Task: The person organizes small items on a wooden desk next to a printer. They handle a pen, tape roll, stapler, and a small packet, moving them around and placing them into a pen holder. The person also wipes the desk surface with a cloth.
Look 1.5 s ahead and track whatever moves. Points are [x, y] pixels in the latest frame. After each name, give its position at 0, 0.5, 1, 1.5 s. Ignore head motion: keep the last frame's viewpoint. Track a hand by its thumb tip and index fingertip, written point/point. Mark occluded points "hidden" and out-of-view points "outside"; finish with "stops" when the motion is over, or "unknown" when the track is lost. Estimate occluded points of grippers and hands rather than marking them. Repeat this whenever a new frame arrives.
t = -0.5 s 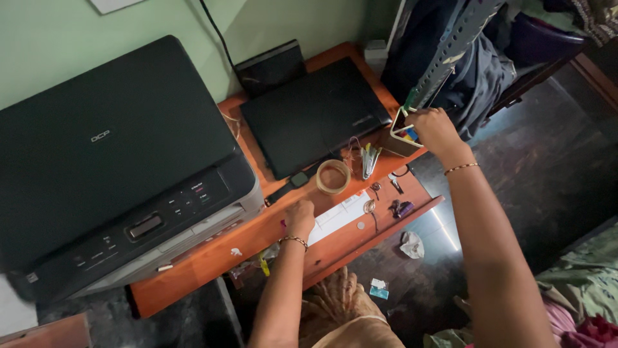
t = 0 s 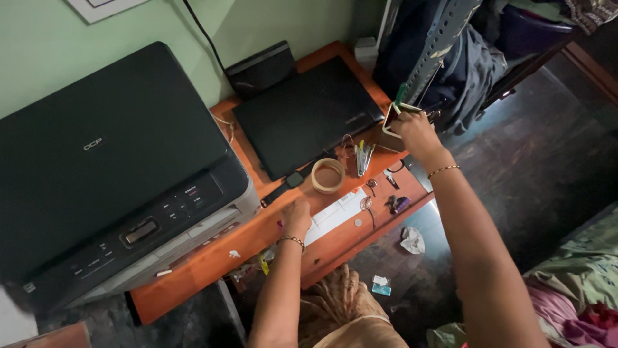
left hand: [302, 214]/[305, 212] [302, 212]/[304, 211] [302, 220]/[303, 213] [302, 231]/[297, 217]
right hand: [404, 132]/[391, 129] [413, 124]/[406, 121] [399, 187]/[398, 181] [394, 218]/[405, 207]

